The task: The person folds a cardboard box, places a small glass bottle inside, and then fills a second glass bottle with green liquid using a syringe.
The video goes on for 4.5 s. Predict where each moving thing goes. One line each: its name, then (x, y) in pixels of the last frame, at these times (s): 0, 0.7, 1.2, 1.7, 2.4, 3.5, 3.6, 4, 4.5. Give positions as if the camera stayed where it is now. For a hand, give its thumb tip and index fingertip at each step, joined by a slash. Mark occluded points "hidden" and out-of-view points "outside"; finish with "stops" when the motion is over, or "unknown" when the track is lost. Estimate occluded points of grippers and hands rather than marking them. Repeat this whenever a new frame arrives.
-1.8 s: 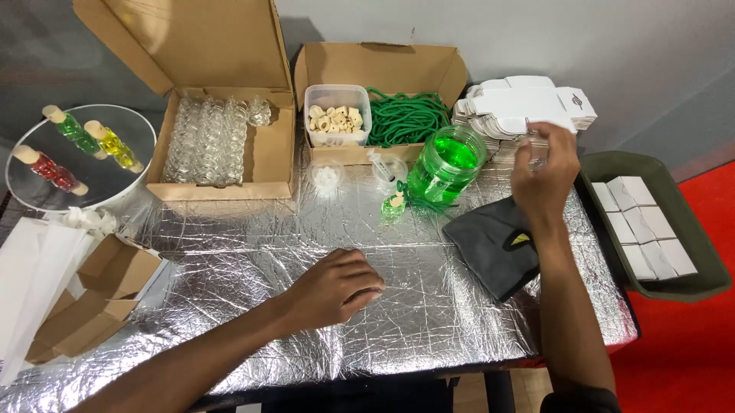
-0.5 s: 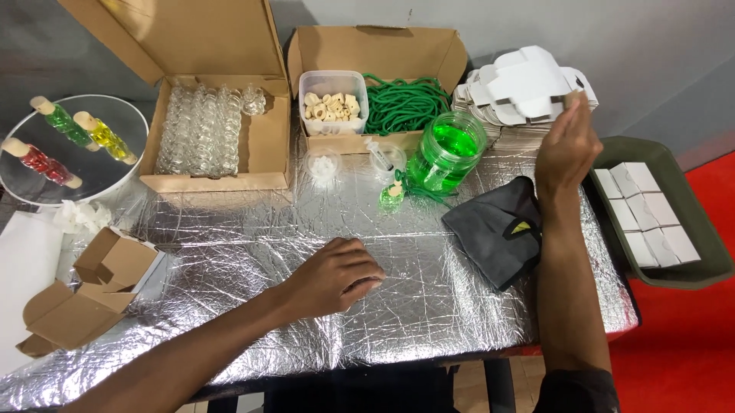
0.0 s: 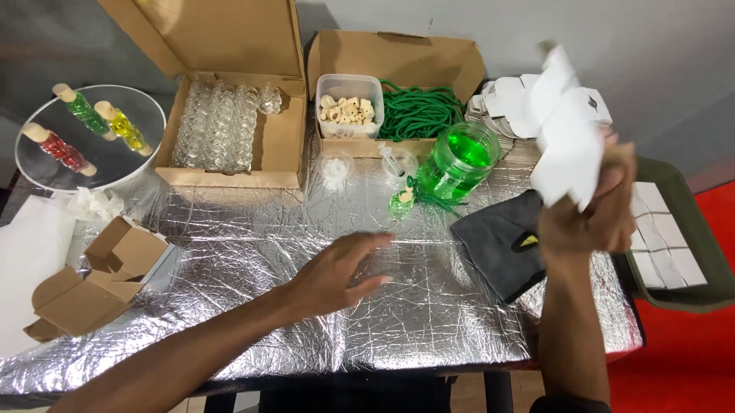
small white and brown folding cardboard box: (567, 132) (377, 216) (392, 245) (409, 242) (377, 259) (371, 225) (373, 224) (375, 231) (370, 249)
left hand: (387, 283)/(392, 241) (319, 224)/(343, 229) (363, 245)/(363, 254) (368, 270)/(367, 216) (362, 228)/(339, 179) (344, 225)/(348, 200) (343, 222)/(344, 195) (350, 230)/(353, 195) (352, 222)/(355, 210)
right hand: (611, 176)/(617, 150) (425, 202)/(410, 213) (435, 200)/(422, 200) (464, 176)/(461, 172) (404, 281)/(379, 247) (401, 229)/(379, 221) (404, 228)/(382, 212) (409, 223)/(401, 185) (401, 225)/(392, 208)

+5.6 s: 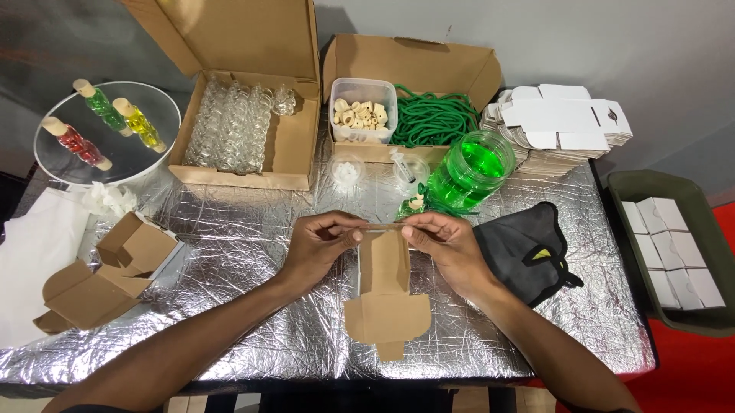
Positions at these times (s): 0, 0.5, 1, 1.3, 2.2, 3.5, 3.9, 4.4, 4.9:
small white and brown folding cardboard box: (386, 281) (394, 278) (395, 284) (393, 297) (381, 320) (381, 325) (381, 314) (373, 314) (388, 292)
left hand: (361, 234)/(362, 224) (371, 269)/(370, 226) (372, 256)/(373, 220) (378, 268)/(377, 237) (364, 279)/(371, 266) (367, 283)/(378, 263) (363, 270)/(376, 256) (363, 268)/(380, 248) (348, 254)/(378, 232)
right hand: (403, 232)/(402, 223) (411, 227)/(411, 216) (415, 236)/(406, 220) (408, 250)/(403, 231) (390, 275)/(384, 264) (393, 280)/(387, 270) (400, 271)/(389, 261) (387, 282)/(385, 245) (392, 275)/(380, 228)

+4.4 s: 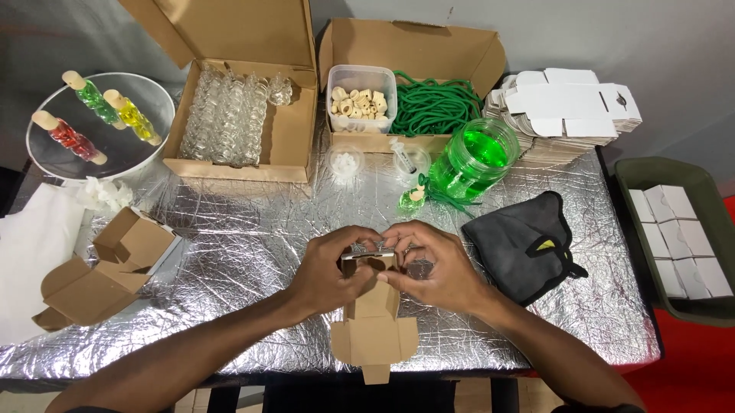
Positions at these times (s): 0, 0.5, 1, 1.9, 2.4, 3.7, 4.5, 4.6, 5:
small white and brown folding cardboard box: (373, 310) (389, 288) (369, 201) (400, 243) (379, 227) (372, 202) (378, 213) (377, 213) (376, 206)
small green glass bottle with wooden cap and cord: (411, 200) (411, 200) (411, 200) (411, 200) (411, 200) (411, 200) (426, 205) (429, 201) (416, 216)
left hand: (363, 263)/(380, 242) (348, 248)/(378, 225) (319, 210)/(322, 191) (381, 264)/(367, 231) (352, 239)/(355, 220) (359, 219)/(340, 208) (371, 239)/(346, 204) (370, 237)/(345, 208) (370, 247)/(364, 210)
right hand: (388, 276)/(386, 239) (392, 271)/(379, 222) (445, 226)/(410, 205) (422, 243)/(422, 261) (416, 225)/(428, 220) (444, 207)/(436, 175) (434, 207)/(437, 190) (438, 204)/(442, 188) (433, 219)/(429, 203)

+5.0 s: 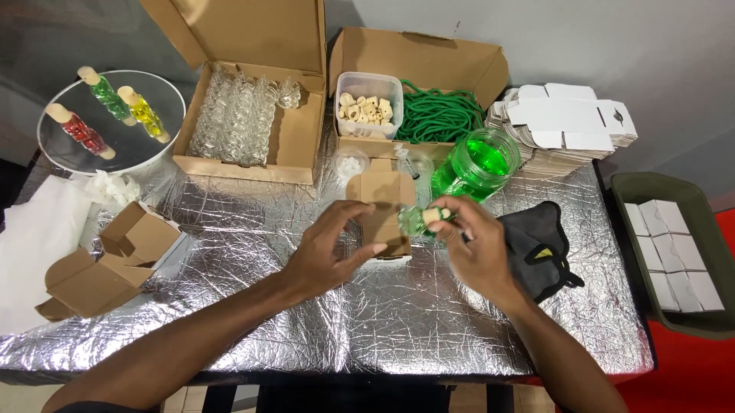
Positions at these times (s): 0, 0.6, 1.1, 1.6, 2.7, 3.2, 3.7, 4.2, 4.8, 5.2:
small green glass bottle with wooden cap and cord: (419, 219) (390, 243) (381, 236) (383, 239) (388, 258) (388, 267) (388, 256) (387, 257) (385, 239) (386, 245)
left hand: (374, 248)/(369, 211) (378, 264)/(384, 227) (370, 251)/(381, 219) (368, 247)/(384, 222) (367, 264)/(400, 243) (356, 271)/(399, 254) (357, 266)/(396, 243) (360, 264)/(398, 242) (378, 255)/(386, 225) (376, 248)/(387, 217)
right hand: (436, 222)/(432, 206) (402, 247)/(403, 229) (407, 245)/(401, 237) (410, 246)/(403, 235) (413, 258)/(401, 252) (408, 277)/(400, 268) (408, 252)/(405, 255) (410, 251)/(404, 250) (406, 249)/(402, 217) (407, 239)/(394, 228)

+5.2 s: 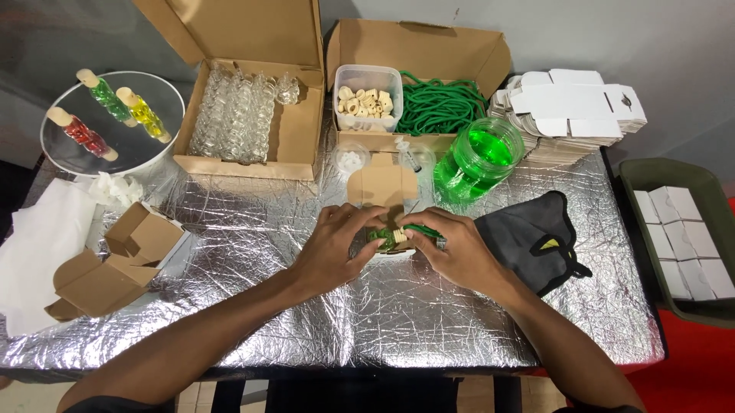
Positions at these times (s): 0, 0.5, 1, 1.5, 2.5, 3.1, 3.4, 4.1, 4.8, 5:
left hand: (377, 242)/(387, 211) (390, 273)/(389, 224) (382, 260)/(386, 241) (383, 261)/(384, 243) (386, 262)/(402, 205) (386, 260)/(396, 217) (387, 257)/(389, 217) (386, 256)/(390, 214) (386, 255)/(386, 232) (383, 254)/(385, 231)
right hand: (408, 233)/(395, 222) (407, 234)/(397, 217) (421, 224)/(410, 213) (413, 237)/(394, 219) (408, 230)/(393, 214) (407, 241)/(381, 226) (412, 230)/(399, 218) (411, 245)/(377, 229) (416, 249)/(393, 234) (418, 229)/(401, 217)

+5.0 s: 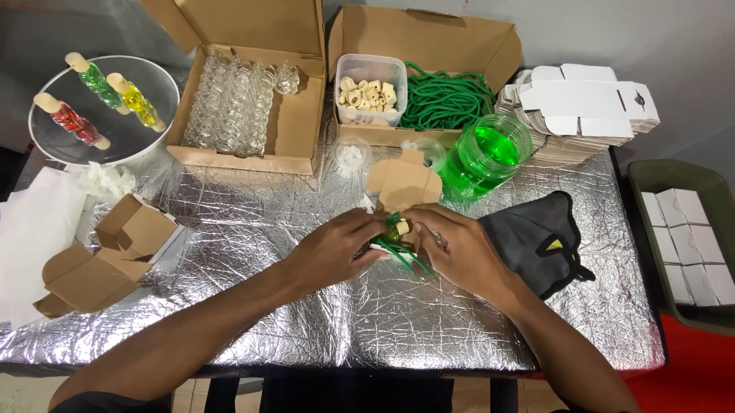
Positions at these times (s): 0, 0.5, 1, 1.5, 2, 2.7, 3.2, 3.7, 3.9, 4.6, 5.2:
left hand: (383, 256)/(386, 231) (375, 250)/(383, 234) (384, 252)/(378, 238) (386, 254)/(386, 244) (386, 253)/(389, 220) (373, 255)/(394, 230) (384, 255)/(384, 242) (384, 255)/(385, 238) (384, 254)/(389, 231) (385, 252)/(382, 240) (372, 258)/(402, 239)
right hand: (420, 231)/(403, 219) (409, 238)/(403, 230) (406, 244)/(406, 232) (410, 241)/(410, 228) (406, 243)/(395, 233) (387, 272)/(371, 258) (399, 256)/(389, 250) (414, 250)/(393, 248) (423, 250)/(394, 249) (429, 256)/(392, 255) (418, 249)/(401, 246)

